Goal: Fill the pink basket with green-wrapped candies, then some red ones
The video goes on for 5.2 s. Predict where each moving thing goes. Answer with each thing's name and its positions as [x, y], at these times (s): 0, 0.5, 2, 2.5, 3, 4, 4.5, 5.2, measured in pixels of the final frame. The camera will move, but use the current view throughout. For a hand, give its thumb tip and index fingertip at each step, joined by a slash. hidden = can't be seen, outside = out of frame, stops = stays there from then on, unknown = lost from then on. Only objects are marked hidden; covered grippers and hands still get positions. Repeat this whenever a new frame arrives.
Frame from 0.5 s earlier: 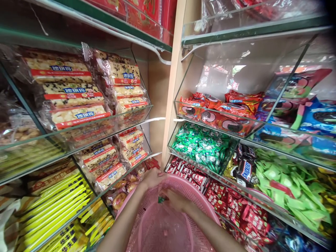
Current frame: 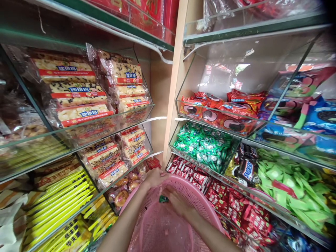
pink plastic basket: [170, 221] [174, 224] [173, 215] [174, 214] [172, 216] stops
right hand: [166, 203]/[162, 198] [170, 204]/[168, 197] [187, 175]/[184, 174] [214, 154]/[211, 155] [203, 156]/[204, 157] [202, 158]/[204, 157] [199, 158]/[200, 156] [198, 157]/[199, 155]

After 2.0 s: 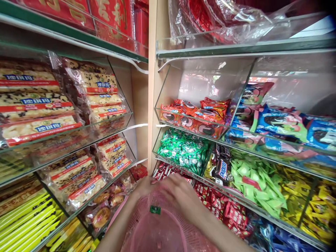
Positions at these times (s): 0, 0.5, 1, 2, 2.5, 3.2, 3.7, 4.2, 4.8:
pink plastic basket: [159, 227] [159, 226] [157, 229] [157, 232] [157, 233] [158, 231] [159, 233] [157, 238] [158, 240]
green-wrapped candy: hidden hidden hidden hidden hidden [182, 159] [181, 158] [153, 205] [150, 208]
left hand: [161, 183]/[152, 189] [159, 181]/[148, 188] [156, 181]/[146, 189] [154, 184]/[144, 191] [155, 184]/[145, 190] [155, 182]/[146, 190] [155, 182]/[145, 190] [156, 183]/[147, 193] [158, 185]/[148, 194]
right hand: [169, 183]/[166, 182] [194, 158]/[192, 160] [185, 161]/[185, 162] [184, 163]/[186, 162] [181, 163]/[182, 161] [180, 162]/[182, 160] [181, 160]/[182, 158] [154, 209]/[149, 207] [153, 210]/[149, 209]

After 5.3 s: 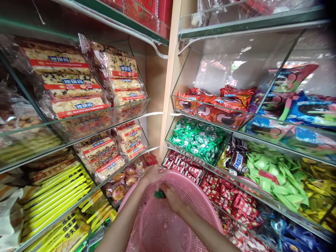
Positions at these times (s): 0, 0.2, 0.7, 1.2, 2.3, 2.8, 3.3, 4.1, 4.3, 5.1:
pink plastic basket: [168, 217] [168, 217] [168, 217] [168, 212] [168, 211] [167, 211] [168, 210] stops
right hand: [163, 199]/[159, 192] [163, 199]/[158, 192] [166, 196]/[160, 188] [166, 184]/[160, 175] [186, 140]/[187, 140] [197, 133]/[195, 134] [194, 136]/[192, 135] [188, 139]/[189, 136] [186, 140]/[188, 137] [188, 134]/[190, 136]

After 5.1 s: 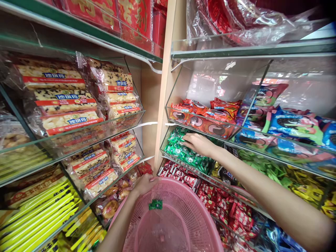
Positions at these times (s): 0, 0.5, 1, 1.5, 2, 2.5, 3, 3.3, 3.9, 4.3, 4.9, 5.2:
pink plastic basket: [164, 224] [164, 225] [164, 225] [164, 226] [162, 228] [163, 228] [162, 228] [162, 228] [163, 228] [164, 231] stops
small bunch of green candies: hidden hidden hidden hidden hidden hidden hidden hidden [182, 146] [182, 146] [152, 205] [151, 207]
right hand: [183, 143]/[185, 145] [186, 142]/[190, 148] [189, 140]/[191, 145] [188, 146]/[184, 147] [184, 144]/[185, 145] [186, 145]/[183, 144] [184, 152]/[185, 146] [190, 150]/[187, 145] [184, 150]/[180, 145] [183, 148]/[181, 146] [159, 212]/[155, 214] [157, 216]/[153, 216]

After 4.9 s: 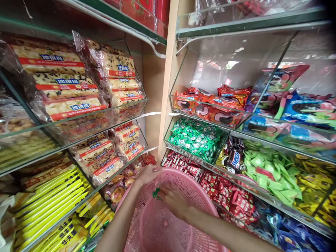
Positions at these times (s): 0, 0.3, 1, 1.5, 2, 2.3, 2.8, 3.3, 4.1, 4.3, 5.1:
small bunch of green candies: [156, 192] [155, 193] [159, 197] [162, 196] stops
right hand: [163, 197]/[159, 199] [161, 201]/[157, 201] [162, 203]/[160, 197] [166, 191]/[165, 191] [163, 203]/[162, 188] [163, 205]/[161, 189] [180, 163]/[176, 162] [198, 149]/[193, 145] [189, 147]/[189, 144] [189, 148]/[188, 145] [189, 136]/[187, 132]

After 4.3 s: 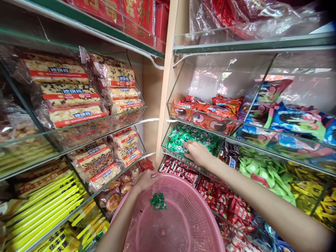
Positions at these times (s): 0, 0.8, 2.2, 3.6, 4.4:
pink plastic basket: [166, 221] [166, 221] [166, 223] [165, 230] hidden
small bunch of green candies: hidden hidden [188, 150] [167, 201] [165, 203]
right hand: [186, 154]/[185, 151] [186, 143]/[184, 138] [195, 157]/[189, 155] [170, 205]/[169, 202] [172, 206]/[165, 199]

